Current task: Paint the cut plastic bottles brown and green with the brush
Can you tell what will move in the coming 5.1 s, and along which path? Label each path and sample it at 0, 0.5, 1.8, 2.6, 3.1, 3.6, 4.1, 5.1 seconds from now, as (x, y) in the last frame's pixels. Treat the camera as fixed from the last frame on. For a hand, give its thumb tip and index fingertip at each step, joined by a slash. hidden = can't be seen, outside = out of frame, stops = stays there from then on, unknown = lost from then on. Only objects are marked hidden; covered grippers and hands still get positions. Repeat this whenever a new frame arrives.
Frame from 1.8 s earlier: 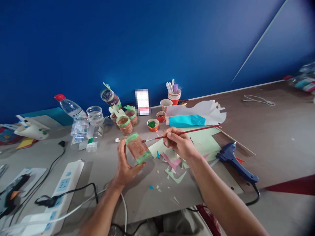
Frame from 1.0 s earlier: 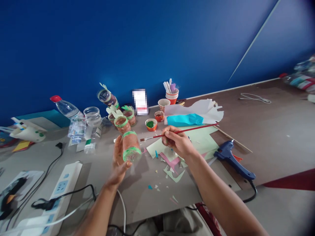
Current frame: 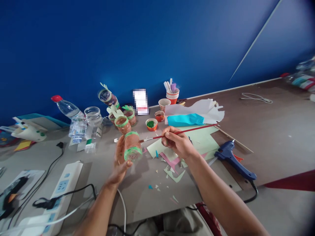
red-handled paintbrush: (179, 133) (179, 131) (189, 131) (198, 110) (191, 99) (183, 93) (181, 96) (181, 96)
left hand: (131, 160)/(123, 136) (141, 162)/(126, 138) (139, 155)/(119, 138) (139, 154)/(122, 138) (139, 154)/(122, 140) (139, 154)/(123, 139) (140, 155)/(122, 140) (140, 154)/(120, 142)
right hand: (165, 133)/(164, 137) (165, 129)/(164, 133) (169, 126)/(164, 123) (177, 108)/(178, 109) (170, 100)/(171, 103) (168, 96)/(169, 98) (170, 106)/(171, 109) (147, 152)/(148, 137)

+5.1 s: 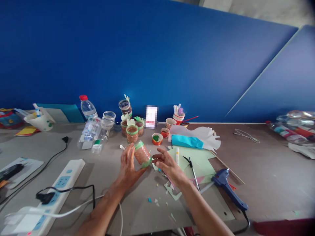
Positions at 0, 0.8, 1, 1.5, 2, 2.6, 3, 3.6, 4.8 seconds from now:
brown and green painted cut bottle: (142, 155) (139, 150) (130, 143) (123, 135) (123, 137) stops
clear cut plastic bottle: (91, 129) (91, 129) (91, 129) (91, 129) (91, 129) (91, 129) (91, 129) (92, 126) (86, 104)
left hand: (147, 163)/(134, 147) (138, 155)/(130, 142) (127, 148)/(123, 135) (120, 142)/(118, 127) (118, 142)/(117, 129) (114, 143)/(117, 133) (116, 140)/(115, 131) (110, 117)/(110, 112) (78, 104)/(82, 104)
right hand: (156, 161)/(157, 148) (160, 160)/(160, 150) (161, 159)/(162, 150) (161, 157)/(161, 150) (161, 158)/(160, 151) (161, 158)/(160, 150) (161, 157)/(160, 151) (163, 156)/(162, 150) (163, 155)/(162, 149)

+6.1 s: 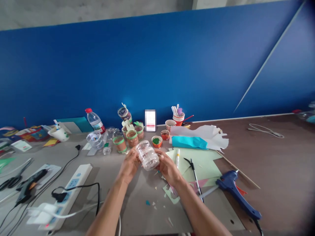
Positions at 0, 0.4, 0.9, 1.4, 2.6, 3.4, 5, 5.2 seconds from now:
red-handled paintbrush: (186, 119) (186, 119) (186, 119) (186, 119) (186, 119) (186, 119) (177, 113) (181, 111)
left hand: (138, 149)/(142, 145) (136, 150)/(139, 148) (130, 152)/(132, 148) (132, 157)/(136, 145) (126, 150)/(143, 156) (116, 149)/(133, 151) (120, 150)/(135, 152) (121, 149)/(135, 152)
right hand: (160, 156)/(155, 151) (155, 157)/(153, 152) (162, 152)/(158, 151) (160, 151)/(158, 154) (165, 151)/(159, 150) (172, 146)/(170, 143) (174, 111)/(174, 112) (179, 110)/(178, 114)

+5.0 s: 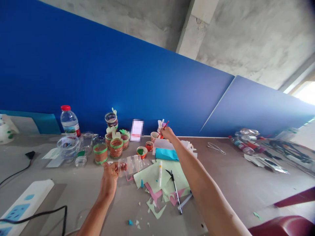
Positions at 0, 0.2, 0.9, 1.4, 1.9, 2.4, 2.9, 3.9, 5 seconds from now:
red-handled paintbrush: (164, 128) (168, 126) (166, 127) (165, 128) (173, 128) (182, 134) (176, 149) (168, 146) (159, 144)

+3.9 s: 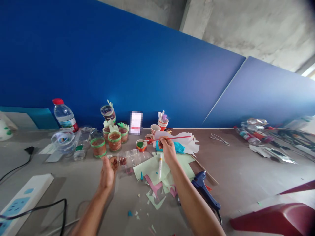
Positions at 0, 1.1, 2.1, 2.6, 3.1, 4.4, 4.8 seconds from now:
red-handled paintbrush: (167, 138) (158, 137) (170, 141) (161, 155) (160, 159) (157, 165) (156, 167)
clear cut plastic bottle: (129, 159) (128, 159) (129, 159) (126, 155) (128, 153) (123, 151) (122, 150)
left hand: (105, 156)/(120, 160) (107, 156)/(121, 161) (105, 157)/(121, 160) (105, 158)/(122, 159) (106, 159)/(124, 157) (93, 156)/(117, 151) (92, 160)/(111, 149)
right hand: (160, 137)/(160, 140) (151, 138)/(148, 141) (165, 137)/(163, 141) (158, 150)/(155, 153) (153, 157)/(149, 159) (147, 163)/(141, 165) (145, 165)/(140, 167)

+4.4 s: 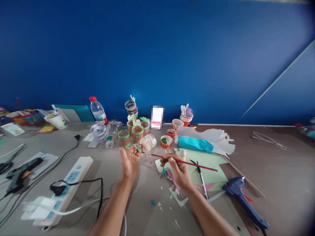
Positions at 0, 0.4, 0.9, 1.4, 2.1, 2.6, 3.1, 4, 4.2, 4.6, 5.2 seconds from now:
red-handled paintbrush: (181, 161) (180, 163) (184, 162) (185, 163) (183, 163) (190, 160) (191, 157) (197, 156) (194, 157) (195, 156) (198, 154)
clear cut plastic bottle: (146, 144) (145, 143) (144, 142) (148, 143) (147, 143) (149, 144) (151, 146) (154, 147) (154, 149) (155, 149) (158, 150)
left hand: (120, 145)/(140, 143) (119, 148)/(134, 140) (119, 148)/(134, 140) (126, 146)/(144, 145) (128, 148)/(145, 146) (142, 157)/(152, 149) (152, 166)/(156, 156) (157, 171)/(160, 159) (158, 172)/(161, 161) (161, 173)/(160, 167) (167, 181)/(161, 171)
right hand: (170, 158)/(164, 158) (167, 160)/(162, 160) (172, 159)/(166, 159) (173, 158)/(167, 157) (172, 159)/(167, 159) (179, 156)/(173, 156) (183, 154)/(177, 154) (187, 152)/(182, 155) (186, 152)/(180, 155) (186, 152)/(181, 155) (190, 150)/(184, 155)

